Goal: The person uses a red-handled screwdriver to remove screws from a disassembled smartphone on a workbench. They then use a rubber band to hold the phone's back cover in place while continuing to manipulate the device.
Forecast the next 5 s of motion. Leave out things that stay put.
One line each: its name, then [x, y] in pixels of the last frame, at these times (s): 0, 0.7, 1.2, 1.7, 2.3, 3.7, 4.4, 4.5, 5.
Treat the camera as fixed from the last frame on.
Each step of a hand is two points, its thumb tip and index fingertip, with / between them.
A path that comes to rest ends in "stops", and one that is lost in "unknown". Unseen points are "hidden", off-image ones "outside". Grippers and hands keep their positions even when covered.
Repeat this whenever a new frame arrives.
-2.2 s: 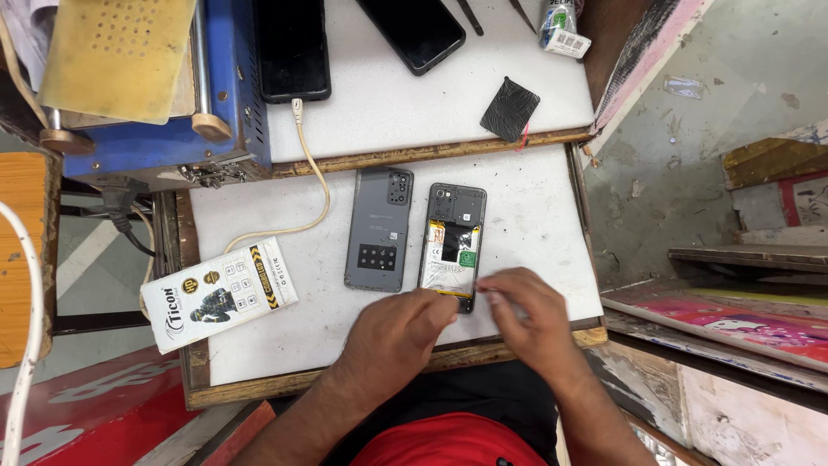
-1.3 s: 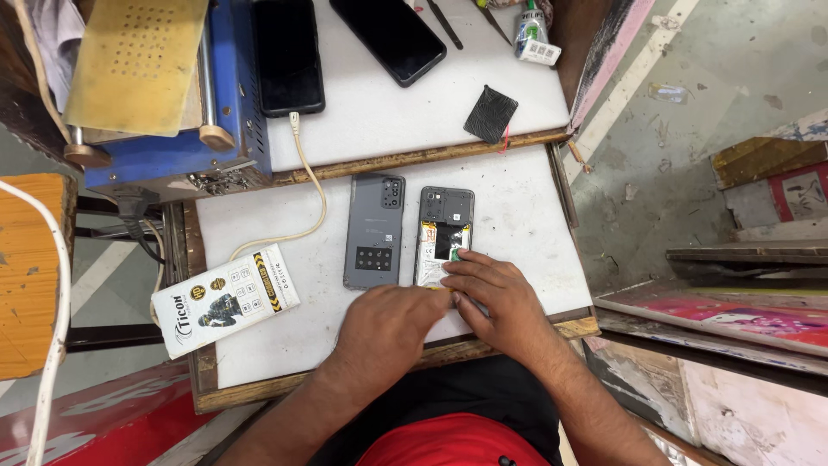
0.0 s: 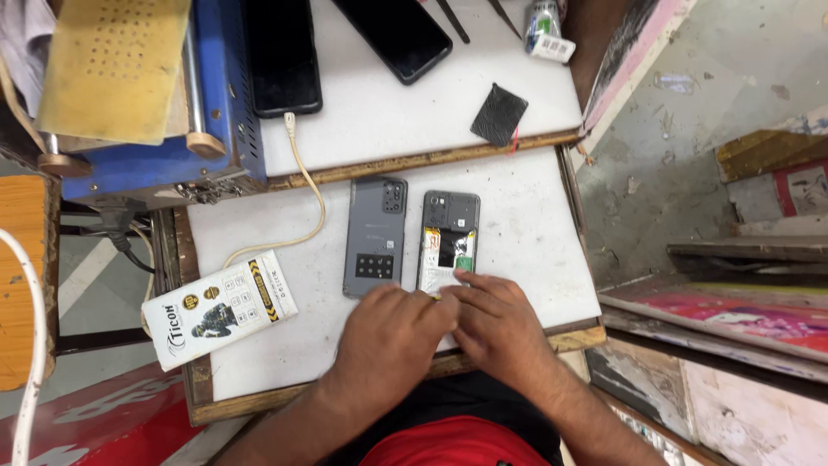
red-handled screwdriver: hidden hidden [348, 321] [314, 326] [350, 336] [362, 317] [322, 333] [322, 332] [317, 326]
left hand: [446, 320]/[449, 306] [443, 335]/[448, 315] [370, 323]/[338, 302] [327, 322]/[298, 293] [373, 330]/[360, 315] [388, 311]/[360, 286] [345, 325]/[308, 309] [346, 326]/[306, 310] [342, 317]/[307, 294]
right hand: [456, 327]/[448, 301] [453, 325]/[444, 304] [450, 336]/[443, 318] [453, 334]/[451, 324] [442, 335]/[439, 322] [454, 324]/[444, 309] [445, 316]/[449, 312] stops

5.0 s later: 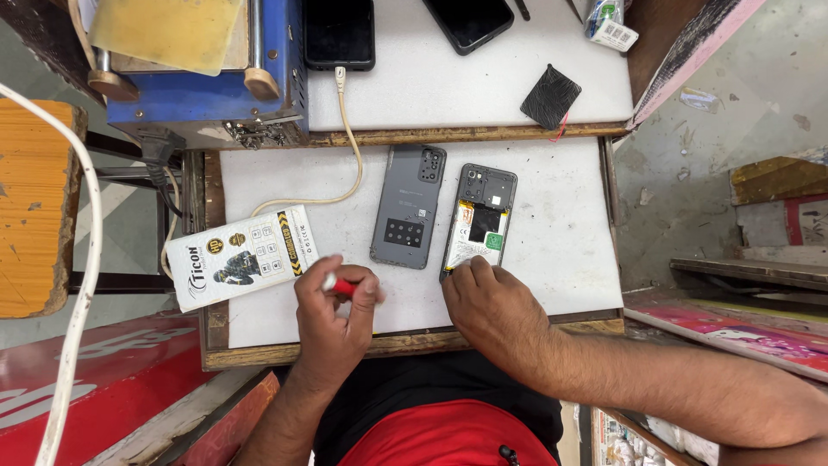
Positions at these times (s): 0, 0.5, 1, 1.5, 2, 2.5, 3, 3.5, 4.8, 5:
red-handled screwdriver: [347, 287] [401, 279] [466, 279] [496, 305] [486, 287] [489, 290] hidden hidden [471, 288] [413, 281]
left hand: [371, 281]/[340, 254] [419, 283]/[398, 241] [484, 287]/[473, 256] [497, 320]/[515, 309] [487, 300]/[505, 286] [486, 300]/[513, 291] [494, 309]/[510, 299] [504, 289]/[504, 273] [486, 297]/[474, 273] [433, 283]/[412, 263]
right hand: [475, 298]/[476, 289] [501, 280]/[490, 264] [505, 283]/[493, 262] [505, 284]/[490, 263] [501, 286]/[492, 263] [503, 290]/[490, 268] [499, 300]/[495, 268] [494, 299]/[494, 270] [497, 302]/[492, 279] [491, 303]/[489, 291]

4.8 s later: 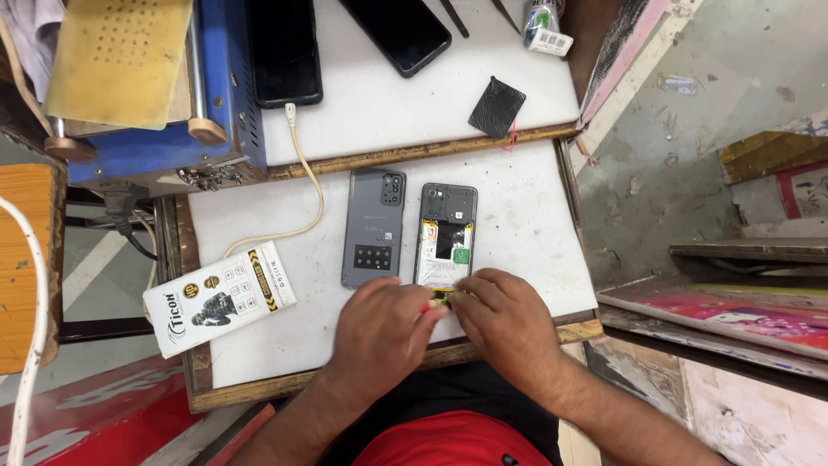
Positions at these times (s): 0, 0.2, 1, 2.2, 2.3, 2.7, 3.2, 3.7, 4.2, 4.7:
red-handled screwdriver: [428, 306] [371, 304] [333, 316] [419, 305] [421, 303] [387, 307] [446, 278] [447, 279] hidden hidden
opened smartphone with exposed battery: [445, 243] [440, 243] [438, 242] [441, 243] [444, 238] [441, 234] stops
left hand: [446, 313]/[428, 291] [395, 304]/[366, 288] [356, 311]/[322, 296] [426, 314]/[404, 273] [423, 307]/[406, 268] [401, 310]/[406, 288] [462, 286]/[451, 261] [458, 286]/[449, 263] [470, 288]/[476, 276] [473, 285]/[480, 268]
right hand: [465, 315]/[456, 293] [459, 316]/[455, 305] [447, 306]/[459, 313] [458, 184]/[453, 169] [464, 180]/[457, 169] [477, 180]/[472, 165] [479, 288]/[467, 266] [477, 286]/[463, 264] [476, 288]/[465, 265] [480, 291]/[471, 273]

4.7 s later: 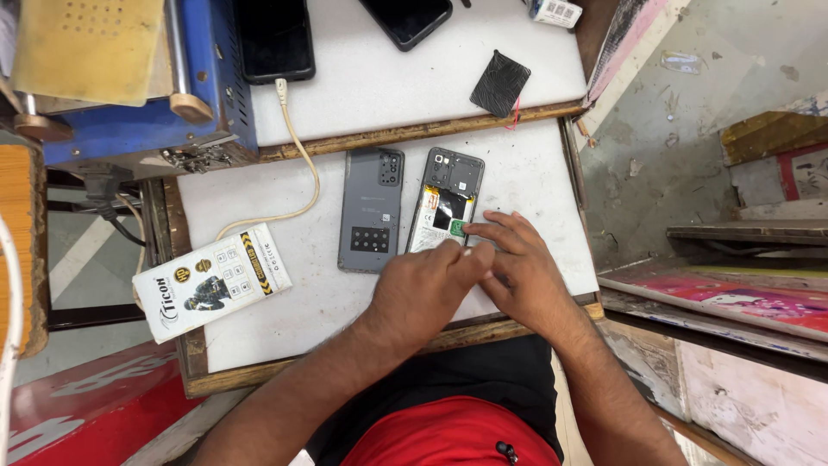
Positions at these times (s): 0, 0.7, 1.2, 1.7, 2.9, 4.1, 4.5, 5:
red-handled screwdriver: hidden hidden hidden hidden [321, 292] [302, 295] [406, 279] [433, 263]
left hand: [473, 272]/[480, 254] [463, 276]/[476, 255] [484, 280]/[482, 252] [483, 272]/[474, 257] [345, 287]/[308, 270] [320, 297]/[278, 280] [419, 284]/[401, 255] [443, 268]/[435, 240]
right hand: [479, 278]/[470, 259] [476, 277]/[470, 255] [476, 281]/[474, 259] [475, 284]/[470, 262] [470, 278]/[465, 270] [387, 244]/[383, 232] [488, 270]/[457, 249] [485, 272]/[457, 254]

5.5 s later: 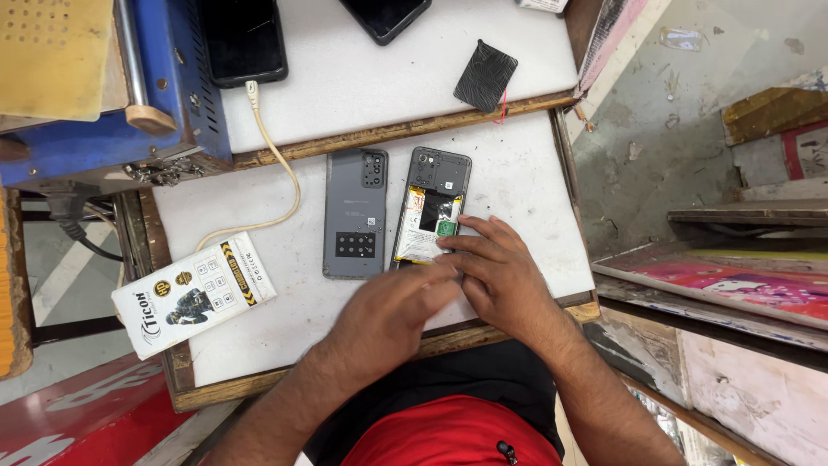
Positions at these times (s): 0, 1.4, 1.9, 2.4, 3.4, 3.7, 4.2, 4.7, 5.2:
red-handled screwdriver: hidden hidden hidden hidden hidden [400, 292] [318, 302] [311, 306] [310, 305]
opened smartphone with exposed battery: [430, 215] [424, 221] [425, 220] [427, 222] [422, 225] [421, 227] [418, 227] stops
left hand: [429, 303]/[447, 289] [427, 288]/[440, 273] [436, 311]/[459, 303] [441, 292]/[442, 253] [432, 299]/[436, 282] [424, 294]/[397, 279] [344, 291]/[307, 282] [335, 295]/[298, 287] [331, 294]/[296, 284]
right hand: [470, 275]/[443, 259] [466, 273]/[446, 263] [462, 278]/[441, 259] [462, 279]/[446, 264] [450, 298]/[444, 275] [447, 298]/[436, 275] [451, 300]/[440, 289] [453, 298]/[439, 279] [444, 291]/[439, 281]

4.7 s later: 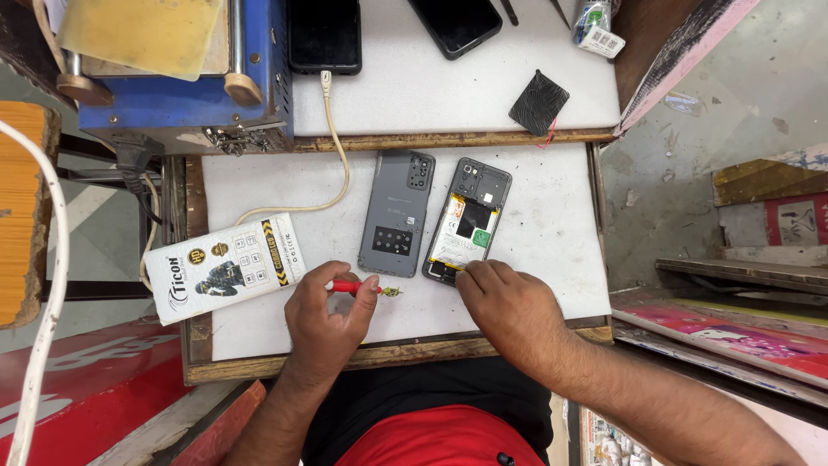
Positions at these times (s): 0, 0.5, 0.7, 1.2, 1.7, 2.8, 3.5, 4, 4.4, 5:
red-handled screwdriver: [352, 286] [350, 285] [347, 284] [344, 277] [422, 288] [506, 299] [511, 310] hidden hidden hidden
left hand: [374, 279]/[343, 265] [370, 277]/[340, 263] [367, 277]/[337, 260] [356, 278]/[332, 254] [439, 295]/[424, 266] [506, 320]/[522, 306] [522, 321]/[518, 318] [503, 306]/[497, 304] [499, 300]/[505, 288] [495, 290]/[507, 276]
right hand: [482, 297]/[472, 277] [473, 290]/[471, 280] [459, 283]/[465, 274] [417, 245]/[404, 230] [507, 275]/[482, 252] [490, 283]/[475, 255] [488, 285]/[472, 258] [485, 288]/[473, 258] [485, 289]/[473, 260] [492, 290]/[479, 262]

